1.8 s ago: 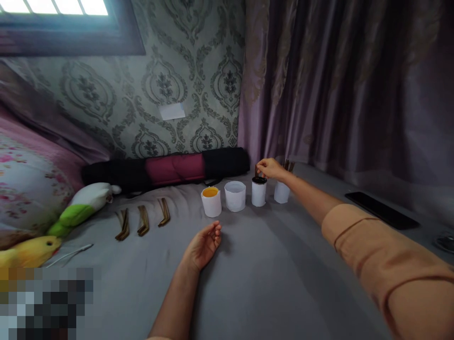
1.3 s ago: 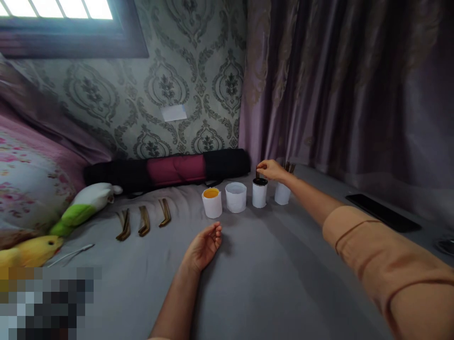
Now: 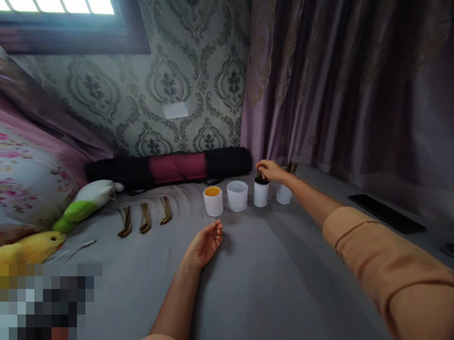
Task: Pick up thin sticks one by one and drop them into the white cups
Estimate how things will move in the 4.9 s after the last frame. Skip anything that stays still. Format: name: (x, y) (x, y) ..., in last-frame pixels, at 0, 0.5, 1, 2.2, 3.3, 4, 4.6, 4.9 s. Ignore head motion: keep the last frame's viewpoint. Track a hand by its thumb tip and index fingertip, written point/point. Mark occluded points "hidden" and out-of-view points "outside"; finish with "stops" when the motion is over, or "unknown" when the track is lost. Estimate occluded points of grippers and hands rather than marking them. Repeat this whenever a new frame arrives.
right hand: (259, 169)/(255, 169) (259, 169)/(255, 168) (260, 169)/(255, 168) (274, 158)/(270, 158) (238, 209)/(237, 217) (238, 211)/(235, 220) stops

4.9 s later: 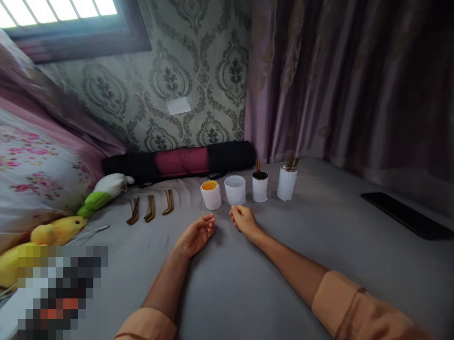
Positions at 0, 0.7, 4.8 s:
left hand: (210, 222)/(212, 216) (189, 212)/(189, 211) (172, 209)/(171, 209)

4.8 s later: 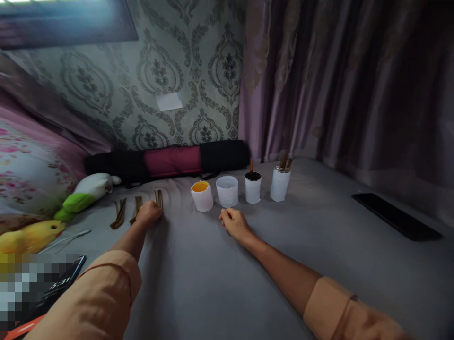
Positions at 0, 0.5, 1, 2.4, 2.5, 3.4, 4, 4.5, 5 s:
thin gold stick: (160, 200) hidden hidden (176, 209) (175, 210) (173, 207) (185, 198) (201, 197) (212, 199)

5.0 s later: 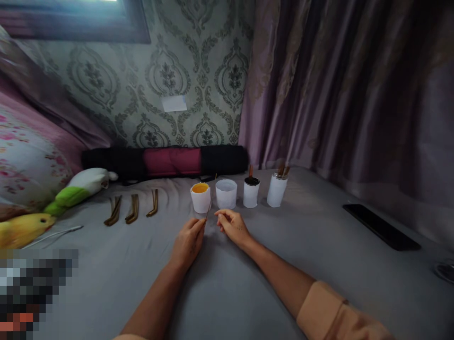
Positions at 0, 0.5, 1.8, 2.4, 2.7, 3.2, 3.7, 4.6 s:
thin gold stick: (211, 200) (217, 200) (224, 210) (222, 213) (227, 206) stops
left hand: (204, 227)/(210, 221) (205, 229)/(211, 222) (208, 230)/(214, 227) (209, 229)/(214, 229) (215, 227)/(217, 223) (214, 224)/(218, 222) (210, 227)/(217, 223) (210, 227)/(216, 225)

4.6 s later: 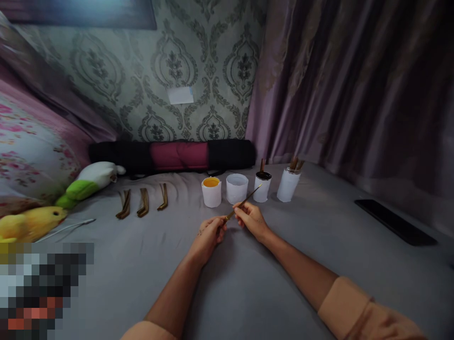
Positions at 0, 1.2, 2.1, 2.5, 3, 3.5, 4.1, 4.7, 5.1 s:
thin gold stick: (243, 202) (243, 209) (244, 206) (270, 181) (288, 160) (284, 153) (274, 158) (271, 163) (267, 166)
left hand: (225, 221)/(230, 219) (225, 223)/(229, 221) (223, 217)/(224, 219) (211, 216)/(213, 214) stops
right hand: (235, 208)/(234, 208) (265, 190)/(262, 193) (269, 189)/(269, 192) (298, 165)/(296, 169) (324, 138)/(320, 142) (306, 130)/(303, 134) (284, 138)/(282, 143) (275, 148)/(273, 151) (270, 153)/(269, 156)

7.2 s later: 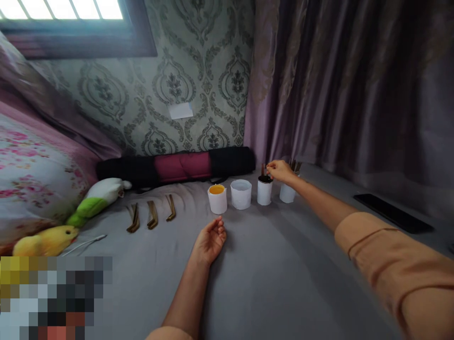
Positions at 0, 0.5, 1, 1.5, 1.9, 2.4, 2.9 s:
right hand: (267, 168)/(266, 169) (267, 165)/(265, 168) (267, 170)/(265, 174) (268, 170)/(265, 172) (270, 168)/(267, 169) (272, 168)/(268, 170) (274, 161)/(271, 166)

